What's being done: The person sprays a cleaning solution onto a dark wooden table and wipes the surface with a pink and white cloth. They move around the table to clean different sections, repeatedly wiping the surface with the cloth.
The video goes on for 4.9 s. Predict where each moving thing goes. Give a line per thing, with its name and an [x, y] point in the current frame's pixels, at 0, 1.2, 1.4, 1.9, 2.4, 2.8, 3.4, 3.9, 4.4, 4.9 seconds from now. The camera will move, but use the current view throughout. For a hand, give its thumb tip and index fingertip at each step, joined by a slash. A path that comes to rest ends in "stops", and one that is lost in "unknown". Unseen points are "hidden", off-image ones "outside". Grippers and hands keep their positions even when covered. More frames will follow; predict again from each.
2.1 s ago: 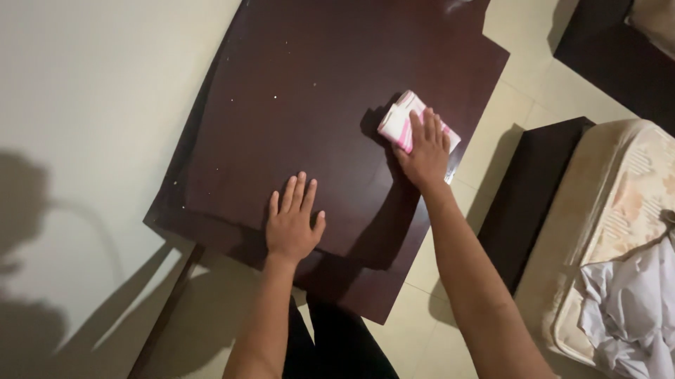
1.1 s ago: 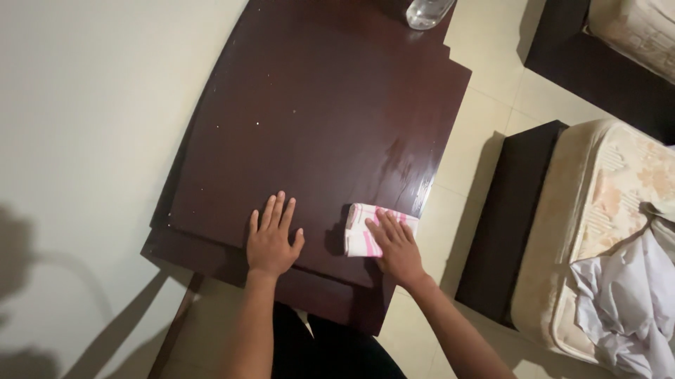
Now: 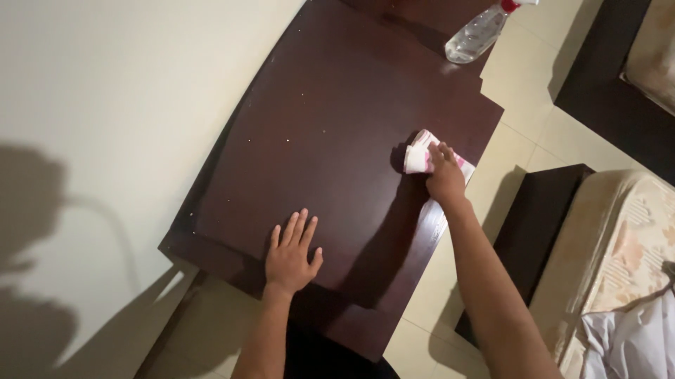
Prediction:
pink and white cloth: [437, 158] [400, 216] [388, 231] [374, 249] [399, 218] [418, 202] [402, 217] [382, 246] [413, 212] [429, 181]
dark wooden swivel tabletop: [340, 158] [337, 153] [320, 154] [316, 122] [321, 103] [324, 118] [334, 113] stops
left hand: [318, 249]/[313, 217] [320, 247]/[312, 218] [318, 245]/[305, 216] [345, 195]/[352, 165] [353, 192]/[359, 158] [357, 192]/[363, 159] [354, 183]/[364, 155] [356, 182]/[365, 154] stops
right hand: [440, 179]/[433, 142] [391, 217]/[387, 201] [381, 234]/[377, 214] [368, 261]/[370, 229] [395, 223]/[400, 199] [403, 213]/[423, 185] [393, 231]/[405, 200] [374, 259]/[380, 224] [407, 224]/[412, 192] [422, 195]/[429, 162]

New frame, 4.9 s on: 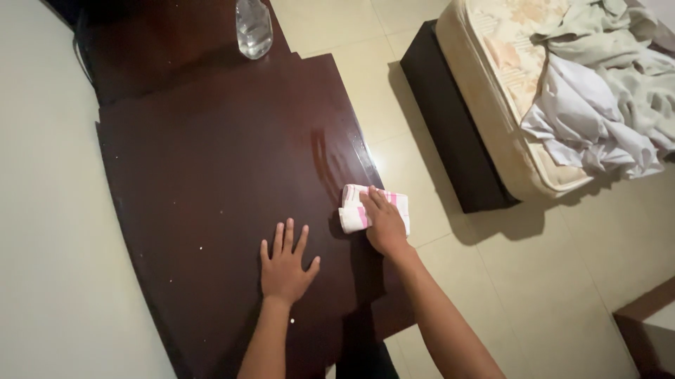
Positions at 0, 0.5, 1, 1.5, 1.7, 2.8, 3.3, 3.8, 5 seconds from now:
pink and white cloth: [374, 210] [365, 169] [355, 172] [350, 237] [350, 261] [385, 275] [388, 241] [366, 260] [358, 145]
dark wooden swivel tabletop: [245, 216] [239, 205] [232, 210] [238, 211] [242, 216] [254, 194] [246, 197] [245, 193] [244, 181]
left hand: [316, 259]/[304, 227] [317, 258]/[307, 224] [315, 258]/[304, 225] [307, 249]/[299, 224] [309, 250]/[300, 225] [307, 257]/[304, 231] [306, 259]/[300, 232] [309, 255]/[301, 229] [318, 247]/[308, 221]
right hand: [377, 225]/[363, 194] [367, 180]/[358, 153] [357, 190]/[345, 155] [352, 250]/[333, 222] [351, 274]/[333, 246] [383, 285]/[371, 257] [386, 253]/[377, 223] [360, 280]/[357, 242] [340, 164]/[357, 124]

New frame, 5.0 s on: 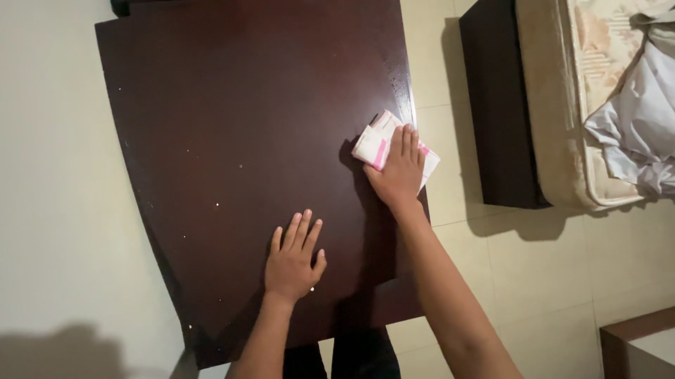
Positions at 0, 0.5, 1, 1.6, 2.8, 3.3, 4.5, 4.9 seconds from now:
pink and white cloth: [395, 151] [380, 184] [376, 248] [397, 231] [396, 233] [387, 244] [351, 144] [339, 218]
dark wooden swivel tabletop: [258, 156] [263, 157] [267, 161] [262, 166] [280, 155] [293, 153] [293, 141] [299, 146]
left hand: [320, 252]/[317, 221] [319, 257]/[319, 226] [319, 257]/[321, 227] [316, 256]/[317, 226] [316, 249]/[321, 220] [303, 241]/[300, 208] [265, 234]/[256, 197] [266, 231]/[258, 195]
right hand: [369, 165]/[403, 127] [351, 208]/[381, 160] [353, 272]/[373, 226] [372, 251]/[397, 210] [369, 252]/[400, 215] [360, 268]/[389, 226] [324, 169]/[351, 121] [323, 246]/[331, 196]

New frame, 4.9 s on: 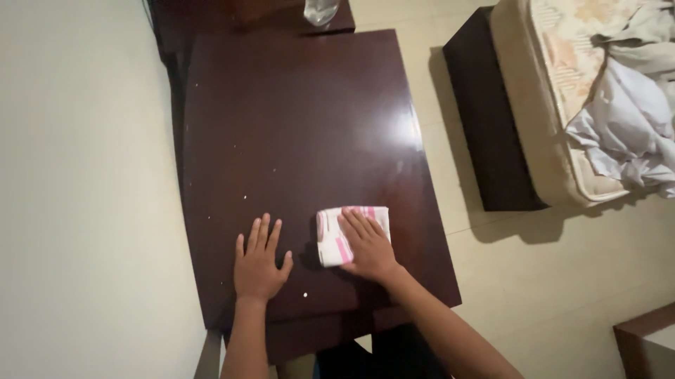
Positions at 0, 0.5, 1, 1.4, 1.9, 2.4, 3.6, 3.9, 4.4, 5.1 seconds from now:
pink and white cloth: [352, 235] [390, 199] [378, 193] [362, 185] [375, 144] [377, 71] [364, 117] [365, 171] [377, 179] [397, 211]
dark wooden swivel tabletop: [308, 174] [312, 174] [302, 184] [288, 175] [291, 168] [288, 153] [288, 150] [283, 151] [283, 149] [302, 138]
left hand: [287, 253]/[277, 220] [288, 256]/[280, 224] [271, 246]/[250, 220] [328, 215]/[310, 191] [332, 208]/[315, 181] [332, 197]/[316, 172] [328, 194]/[313, 169] [324, 194]/[310, 172] [333, 188]/[318, 166] [338, 194]/[329, 171]
right hand: [342, 264]/[342, 215] [373, 223]/[385, 179] [361, 222]/[375, 175] [348, 208]/[361, 168] [361, 165]/[374, 126] [362, 91]/[376, 56] [350, 140]/[362, 100] [354, 194]/[359, 152] [378, 196]/[369, 164] [401, 228]/[389, 194]

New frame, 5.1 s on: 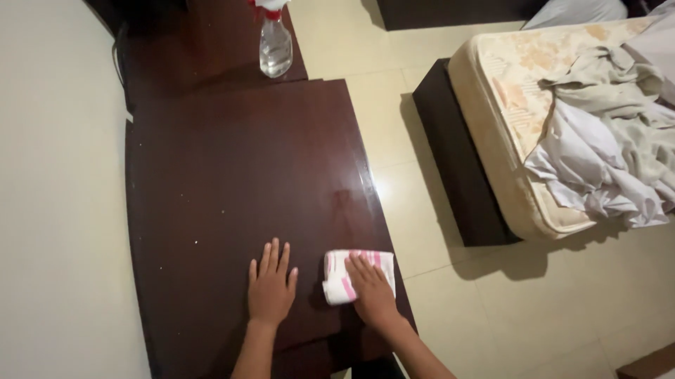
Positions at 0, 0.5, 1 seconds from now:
pink and white cloth: [359, 276] [360, 269] [362, 215]
dark wooden swivel tabletop: [253, 213] [261, 189] [253, 195]
left hand: [296, 267]/[285, 243] [300, 258]/[297, 235] [300, 260]/[297, 237]
right hand: [364, 293]/[349, 259] [358, 290]/[349, 251] [349, 241]/[356, 200]

